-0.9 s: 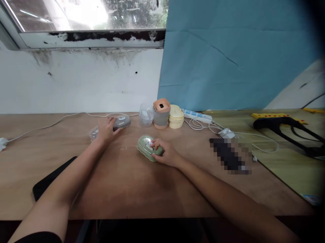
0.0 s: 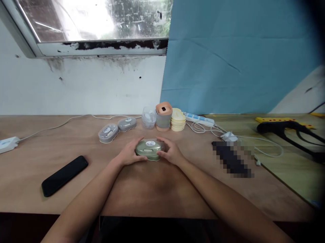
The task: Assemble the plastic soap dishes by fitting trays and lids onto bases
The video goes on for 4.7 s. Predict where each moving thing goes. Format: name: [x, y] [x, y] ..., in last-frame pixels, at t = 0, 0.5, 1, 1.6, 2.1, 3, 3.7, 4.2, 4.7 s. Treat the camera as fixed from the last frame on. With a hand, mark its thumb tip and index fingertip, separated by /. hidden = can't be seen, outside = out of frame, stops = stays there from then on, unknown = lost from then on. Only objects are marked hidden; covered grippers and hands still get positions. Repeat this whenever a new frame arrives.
clear plastic lid: [150, 145] [160, 131] [145, 114] [149, 114] stops
left hand: [147, 158]/[144, 137] [146, 134]/[148, 130] [139, 112]/[132, 110] [155, 117]/[142, 112] [146, 156]/[141, 139] [147, 159]/[138, 133] [146, 155]/[137, 134] [145, 157]/[137, 133] [145, 159]/[137, 133]
right hand: [156, 152]/[157, 138] [172, 143]/[174, 127] [160, 146]/[161, 133] [157, 151]/[155, 139] [153, 153]/[153, 140] [154, 161]/[155, 137] [154, 157]/[155, 137] [154, 155]/[155, 137] [156, 151]/[156, 138]

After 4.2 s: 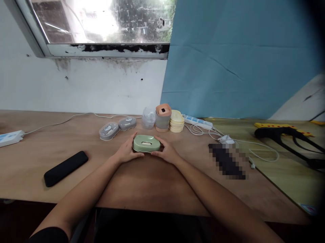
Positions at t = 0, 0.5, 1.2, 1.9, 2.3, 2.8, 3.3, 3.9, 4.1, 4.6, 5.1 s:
green soap dish base: [147, 143] [148, 143] [149, 140] [160, 127] [179, 117] [189, 112] [170, 101] [162, 107] stops
cream soap dish tray: hidden [145, 151] [150, 149] [144, 144] [144, 144] [140, 140] [141, 139] [140, 140] [140, 140] [137, 135] [137, 132]
left hand: [143, 154]/[137, 132] [143, 156]/[136, 131] [141, 147]/[136, 131] [139, 144]/[137, 138] [139, 144]/[139, 142] [135, 141]/[137, 137] [135, 141]/[137, 137] [136, 141]/[137, 138] [135, 141]/[137, 138] [134, 137]/[134, 136] [138, 139]/[138, 137]
right hand: [152, 153]/[154, 136] [154, 149]/[154, 137] [160, 141]/[156, 138] [172, 136]/[171, 131] [180, 130]/[186, 126] [190, 118]/[197, 117] [173, 104]/[181, 100] [161, 108]/[170, 104] [161, 108]/[169, 104] [154, 127]/[156, 121] [148, 143]/[144, 143]

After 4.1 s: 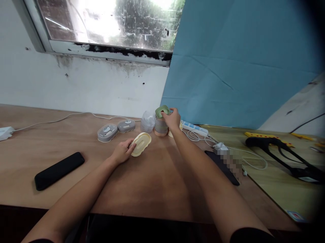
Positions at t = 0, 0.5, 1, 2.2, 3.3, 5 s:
cream soap dish tray: [141, 144] [139, 138] [138, 135] [176, 120] stops
gray soap dish base: [107, 133] [107, 133] [107, 133] [109, 132] [146, 150] [147, 154]
clear plastic lid: [107, 130] [107, 130] [107, 130] [109, 130] [146, 146] [147, 112]
left hand: [135, 144]/[137, 141] [134, 140]/[133, 139] [139, 142]/[138, 141] [113, 136]/[100, 129] [141, 156]/[140, 139] [150, 111]/[142, 108]
right hand: [162, 113]/[169, 109] [155, 131]/[157, 126] [147, 147]/[143, 147] [181, 126]/[176, 125] [151, 162]/[154, 140] [153, 164]/[152, 145]

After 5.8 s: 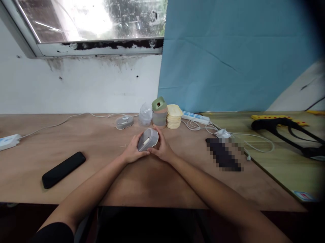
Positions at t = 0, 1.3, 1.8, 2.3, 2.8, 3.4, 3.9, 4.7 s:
gray soap dish base: [148, 140] [159, 135] [160, 133] [155, 132] stops
gray soap dish base: [124, 122] [124, 122] [124, 122] [124, 122] [124, 122] [126, 125] [131, 123] [157, 137]
clear plastic lid: [124, 119] [124, 119] [124, 119] [124, 119] [124, 119] [126, 123] [130, 121] [135, 127]
left hand: [149, 152]/[143, 132] [155, 143]/[148, 128] [155, 144]/[155, 135] [157, 150]/[158, 138] [146, 134]/[146, 129] [129, 127]/[123, 122] [131, 128]/[124, 119] [129, 126]/[128, 125]
right hand: [148, 149]/[156, 127] [188, 125]/[187, 121] [180, 127]/[189, 121] [172, 130]/[170, 129] [169, 132]/[168, 132] [164, 136]/[162, 137] [159, 140]/[160, 130] [156, 142]/[165, 126]

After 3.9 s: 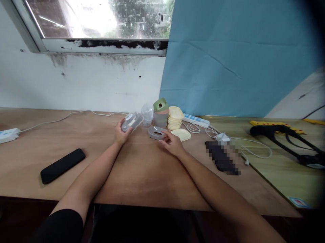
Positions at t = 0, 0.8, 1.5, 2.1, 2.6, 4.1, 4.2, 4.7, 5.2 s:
gray soap dish base: [132, 123] [158, 138] [157, 138] [158, 139] [151, 133] [159, 128] stops
clear plastic lid: [132, 120] [136, 127] [131, 124] stops
cream soap dish tray: hidden hidden hidden hidden [162, 137] [194, 122] [188, 126] [179, 131] [177, 132]
left hand: [132, 128]/[125, 118] [130, 125]/[129, 125] [128, 127]/[127, 124] [157, 155]/[154, 130] [148, 139]/[149, 128] [153, 134]/[152, 131] [152, 134]/[152, 130] [153, 138]/[153, 129] [153, 139]/[152, 128]
right hand: [159, 141]/[160, 131] [157, 143]/[165, 127] [155, 146]/[163, 127] [158, 147]/[167, 125] [162, 141]/[160, 130] [196, 126]/[196, 121] [192, 128]/[189, 124] [174, 135]/[175, 135] [176, 132]/[176, 130]

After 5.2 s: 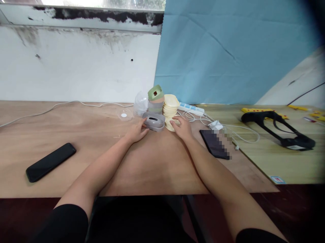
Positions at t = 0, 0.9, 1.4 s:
cream soap dish tray: [173, 122] [179, 120] [179, 120]
right hand: [171, 121]/[171, 119] [166, 123]/[166, 122] [162, 128]/[165, 116]

